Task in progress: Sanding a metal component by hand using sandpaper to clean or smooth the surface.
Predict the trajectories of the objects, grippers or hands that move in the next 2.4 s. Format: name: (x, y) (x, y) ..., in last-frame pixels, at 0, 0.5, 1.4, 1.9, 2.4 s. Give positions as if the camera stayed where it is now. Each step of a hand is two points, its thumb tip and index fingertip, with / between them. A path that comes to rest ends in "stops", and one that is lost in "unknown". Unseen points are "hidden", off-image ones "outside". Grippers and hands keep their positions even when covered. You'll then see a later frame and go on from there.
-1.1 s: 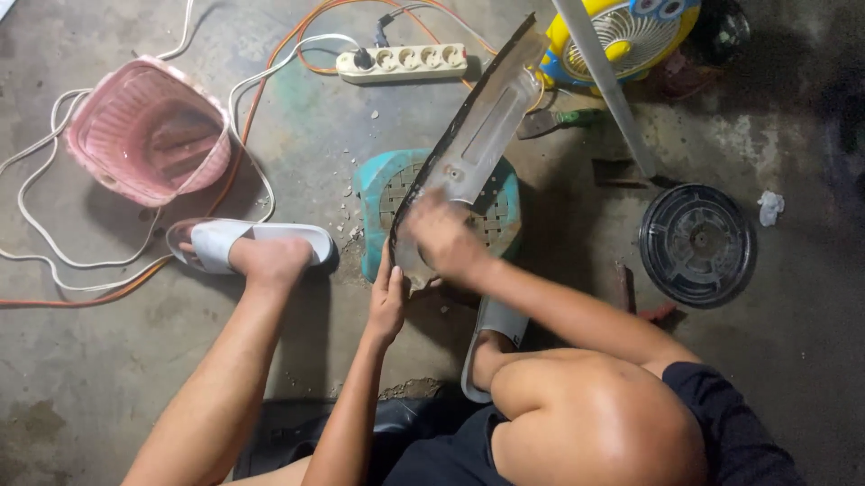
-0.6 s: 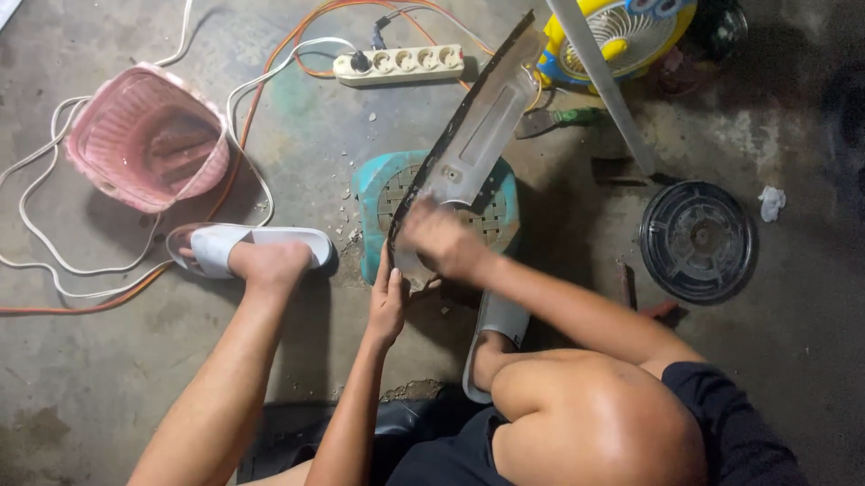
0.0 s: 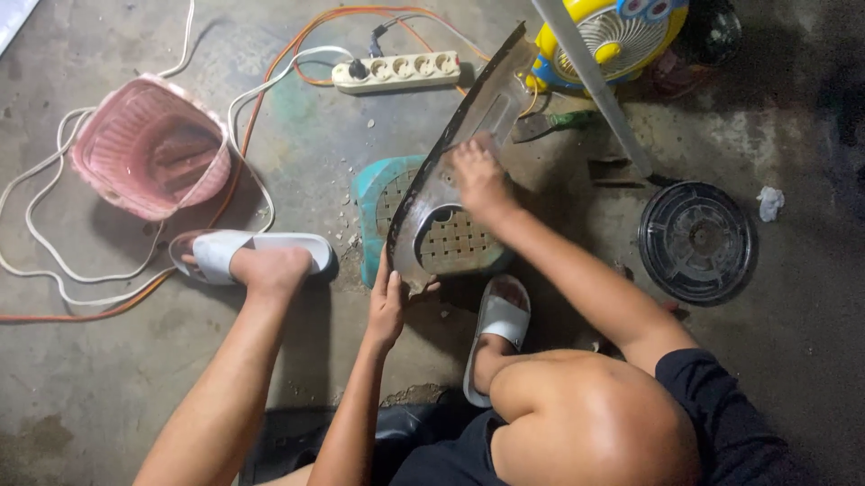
small piece of sandpaper: (474, 150) (441, 183) (423, 218) (444, 180) (473, 145)
right hand: (452, 172)/(445, 154) (435, 209)/(421, 191) (417, 237)/(400, 218) (441, 196)/(426, 181) (460, 170)/(444, 158)

